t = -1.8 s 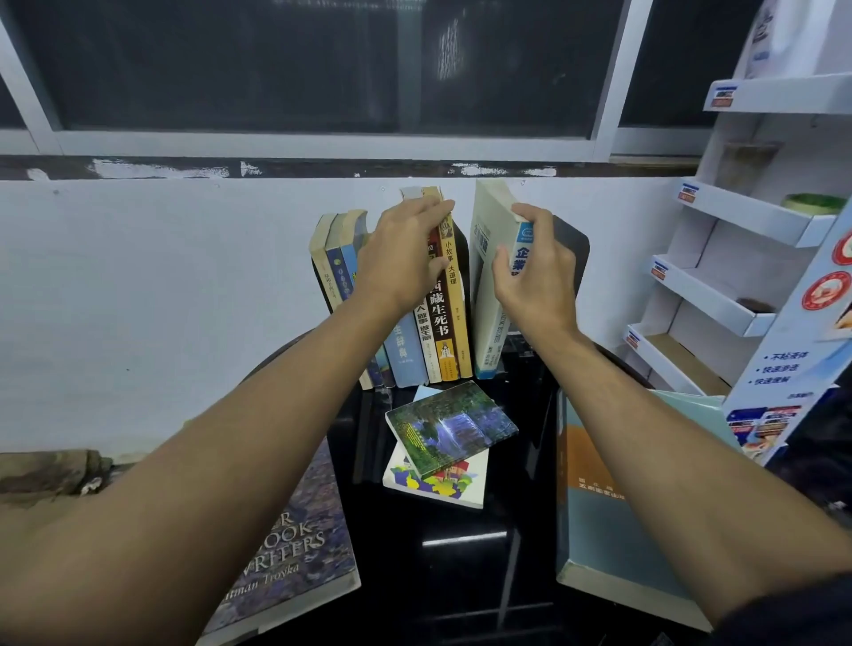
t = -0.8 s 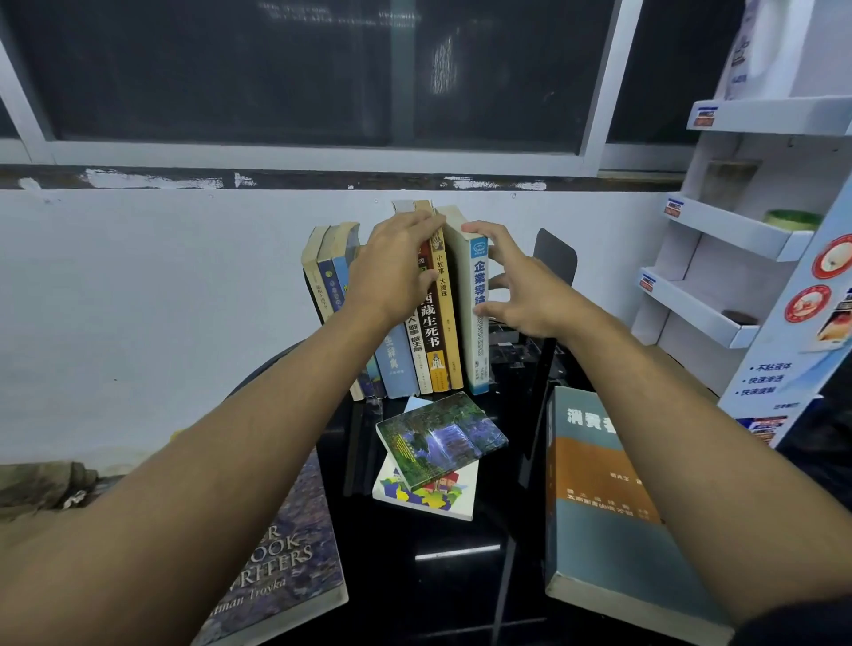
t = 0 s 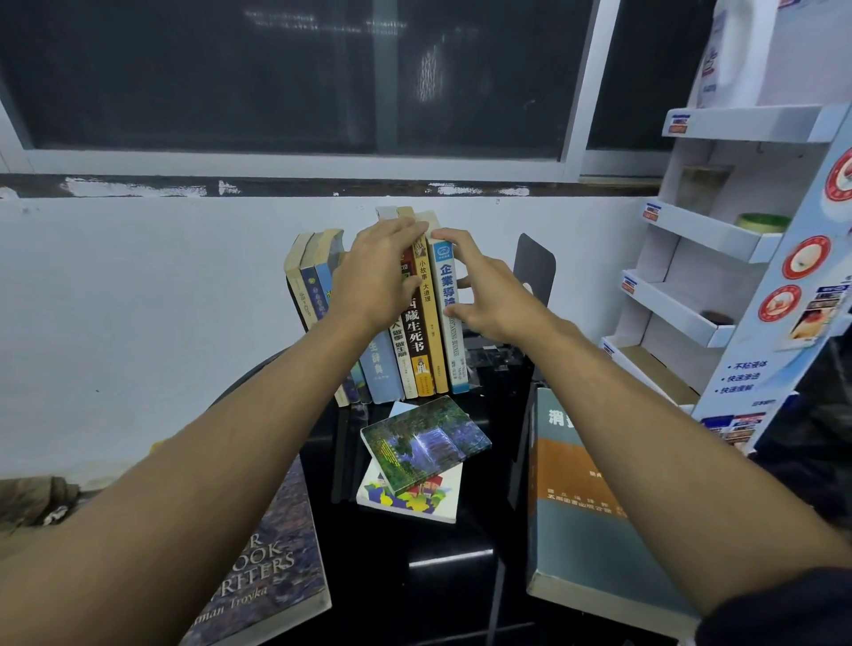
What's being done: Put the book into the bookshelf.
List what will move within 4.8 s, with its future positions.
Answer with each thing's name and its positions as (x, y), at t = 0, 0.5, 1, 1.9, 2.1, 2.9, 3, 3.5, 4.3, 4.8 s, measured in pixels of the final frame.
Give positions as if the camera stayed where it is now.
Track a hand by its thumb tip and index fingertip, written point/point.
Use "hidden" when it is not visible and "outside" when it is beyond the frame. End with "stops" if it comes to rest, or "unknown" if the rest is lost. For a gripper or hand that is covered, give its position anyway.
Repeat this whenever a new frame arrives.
thick teal and orange book: (599, 503) (599, 503) (599, 503) (647, 511) (639, 508) (645, 480) (650, 460) (640, 402) (636, 422) (653, 431)
left hand: (417, 274)/(418, 216) (418, 273)/(421, 215) (427, 280)/(423, 218) (593, 450)/(575, 399) (601, 470)/(573, 418) (566, 452)/(557, 386) (568, 440)/(559, 365) (549, 407)/(568, 346) (566, 444)/(554, 375) (640, 499)/(630, 390)
right hand: (450, 306)/(439, 236) (448, 306)/(438, 234) (450, 310)/(446, 226) (679, 483)/(684, 419) (675, 503)/(678, 441) (684, 488)/(692, 400) (690, 463)/(697, 371) (660, 413)/(689, 321) (598, 434)/(662, 296) (650, 385)/(692, 314)

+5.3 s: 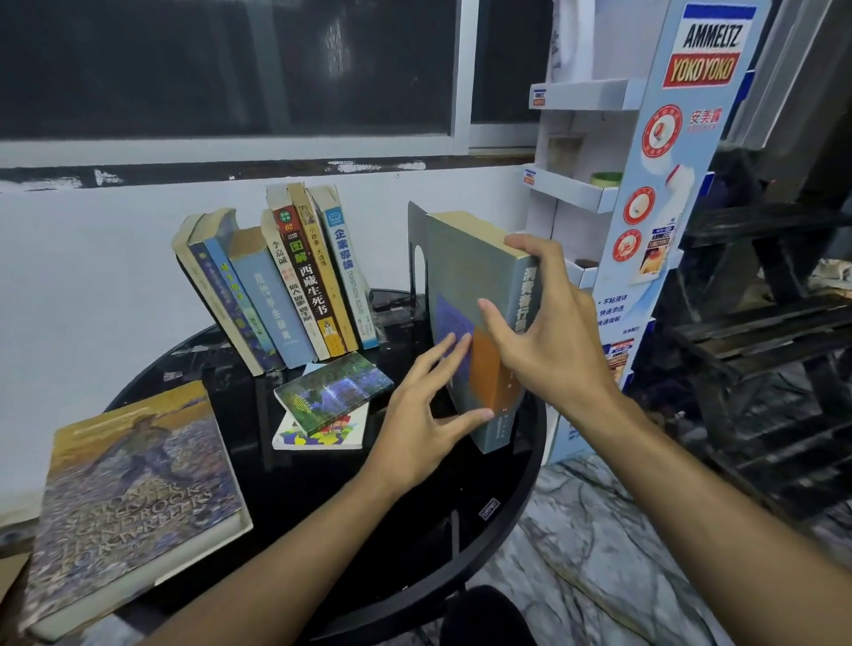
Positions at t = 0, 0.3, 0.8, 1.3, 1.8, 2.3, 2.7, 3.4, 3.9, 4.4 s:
thick teal and orange book: (482, 330) (478, 328) (451, 298) (419, 274) (391, 245) (372, 252) (372, 259) (374, 261) (369, 267) (368, 267)
left hand: (490, 413)/(467, 332) (472, 397)/(459, 329) (343, 252)/(337, 197) (338, 251)/(332, 196) stops
right hand: (481, 302)/(513, 241) (477, 303)/(508, 247) (450, 269)/(479, 213) (416, 243)/(438, 192) (386, 214)/(405, 166) (367, 232)/(387, 191) (367, 234)/(388, 197) (376, 273)/(367, 195) (364, 269)/(351, 195) (361, 266)/(348, 195)

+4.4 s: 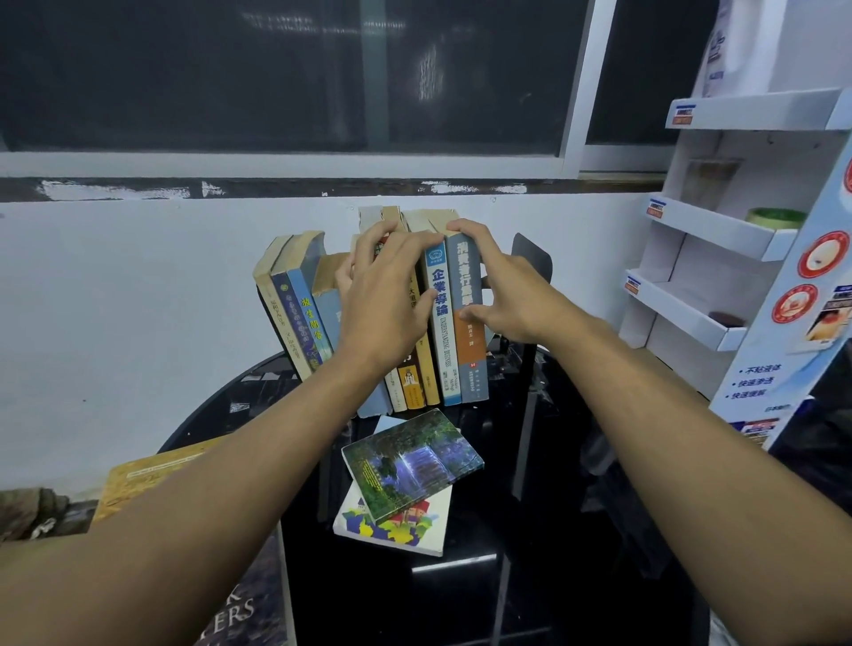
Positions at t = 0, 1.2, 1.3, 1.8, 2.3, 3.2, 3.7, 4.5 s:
yellow and purple writers' handbook: (246, 586) (246, 586) (246, 586) (189, 576) (167, 510) (128, 502) (91, 563) (252, 533)
left hand: (434, 288)/(436, 234) (224, 477)/(231, 406) (167, 524)/(188, 442) (125, 590)/(139, 500) (85, 562)/(66, 449) (34, 588)/(7, 514) outside outside/(229, 518)
right hand: (458, 311)/(455, 226) (260, 489)/(281, 416) (223, 529)/(258, 445) (173, 589)/(230, 471) (187, 538)/(208, 416) (136, 544)/(140, 408) outside/(54, 408) (191, 538)/(195, 423)

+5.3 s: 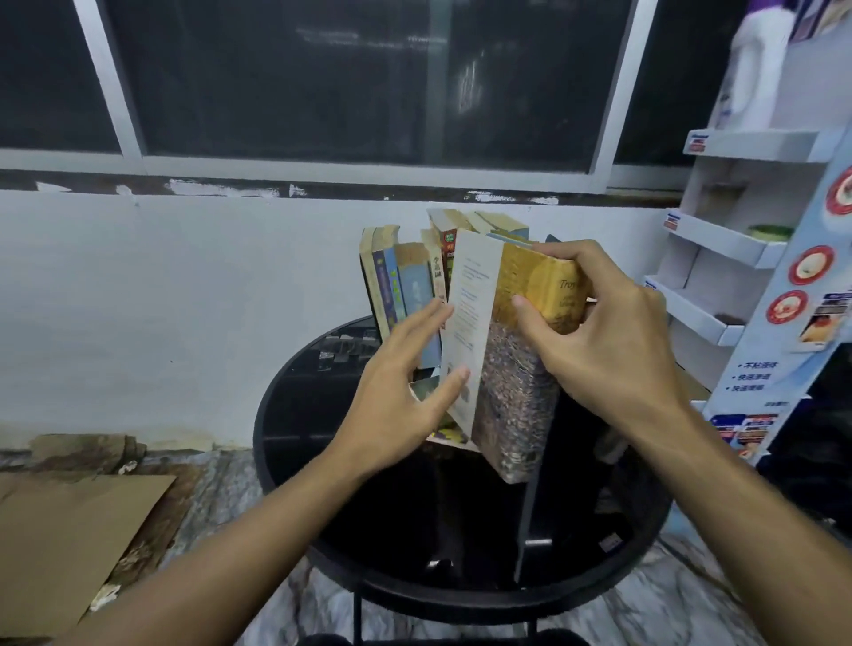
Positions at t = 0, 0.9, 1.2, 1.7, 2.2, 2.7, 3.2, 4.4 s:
yellow and purple writers' handbook: (509, 353) (601, 330) (586, 311) (551, 276) (540, 284) (537, 294) stops
left hand: (467, 367)/(451, 299) (518, 265)/(523, 214) (511, 277)/(511, 218) (507, 274)/(505, 224) (505, 273)/(503, 225) (506, 273)/(503, 223) (505, 273)/(506, 223) (493, 256)/(503, 214)
right hand: (517, 301)/(533, 260) (595, 285)/(606, 257) (579, 264)/(590, 237) (550, 245)/(564, 217) (537, 261)/(553, 237) (525, 258)/(540, 241) (538, 279)/(533, 241) (541, 279)/(532, 234)

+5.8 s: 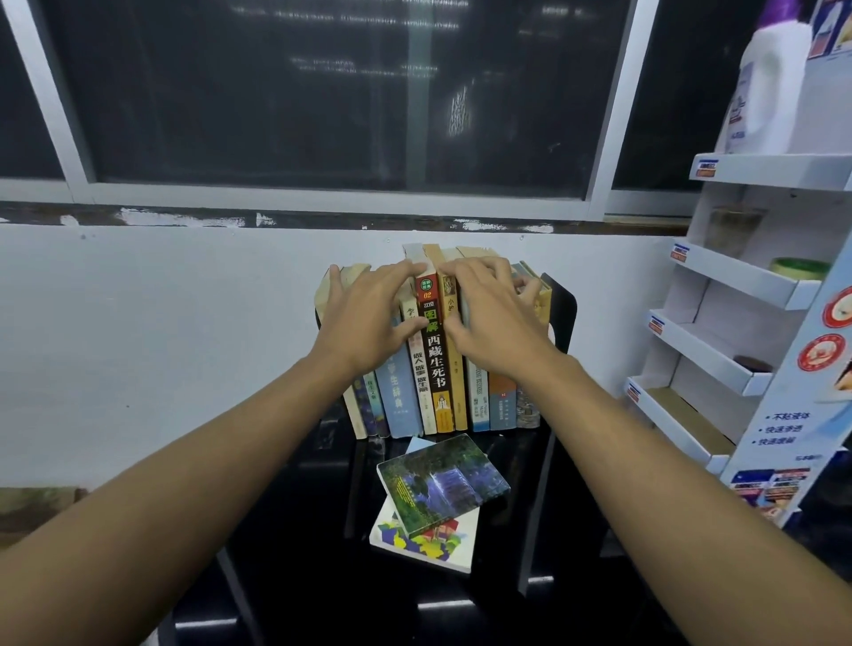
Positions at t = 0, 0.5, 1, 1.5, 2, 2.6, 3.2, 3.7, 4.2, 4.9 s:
thin yellow paperback: (454, 353) (450, 328) (464, 338) (552, 274) (742, 278) (651, 343) (594, 322) (595, 258) (589, 198) (555, 319)
left hand: (428, 319)/(422, 263) (424, 316)/(417, 268) (423, 315)/(413, 269) (452, 302)/(438, 251) (525, 302)/(522, 257) (526, 304)/(527, 295) (524, 304)/(525, 297) (519, 302)/(519, 295) stops
right hand: (452, 309)/(441, 262) (439, 320)/(461, 302) (476, 296)/(489, 257) (594, 183)/(625, 130) (782, 150)/(818, 97) (658, 255)/(678, 215) (597, 234)/(611, 201) (607, 173)/(625, 141) (605, 108)/(631, 75) (565, 276)/(577, 247)

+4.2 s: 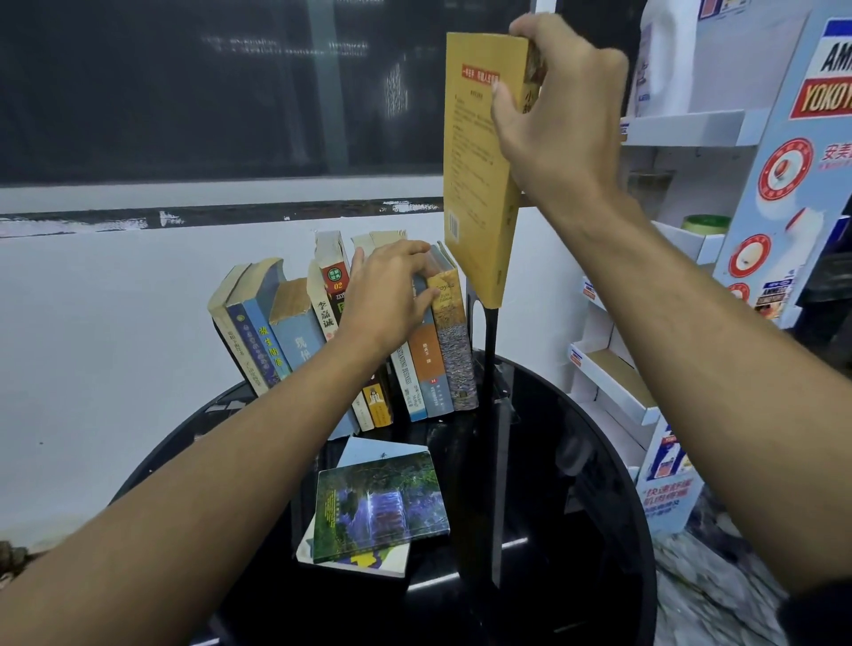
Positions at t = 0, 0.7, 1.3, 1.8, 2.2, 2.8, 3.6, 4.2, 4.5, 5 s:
thin yellow paperback: (483, 166) (473, 298) (474, 314) (475, 317) (474, 318) (477, 319) (467, 332) stops
small green waterfall booklet: (381, 505) (381, 505) (381, 505) (381, 505) (381, 505) (381, 505) (378, 506) (377, 503) (371, 494) (373, 458)
left hand: (436, 284)/(434, 275) (438, 284)/(436, 276) (441, 284)/(440, 274) (443, 284)/(442, 276) (447, 283)/(445, 276) (444, 283)/(446, 275) (352, 537)/(367, 472) (357, 561)/(353, 481) (378, 546)/(364, 458) (354, 449)/(334, 361)
right hand: (488, 66)/(512, 29) (480, 252)/(489, 221) (473, 270)/(480, 237) (483, 296)/(475, 238) (475, 289)/(468, 233) (475, 288)/(467, 232) (417, 542)/(427, 473) (435, 495)/(435, 463) (401, 468)/(417, 434) (386, 424)/(396, 381)

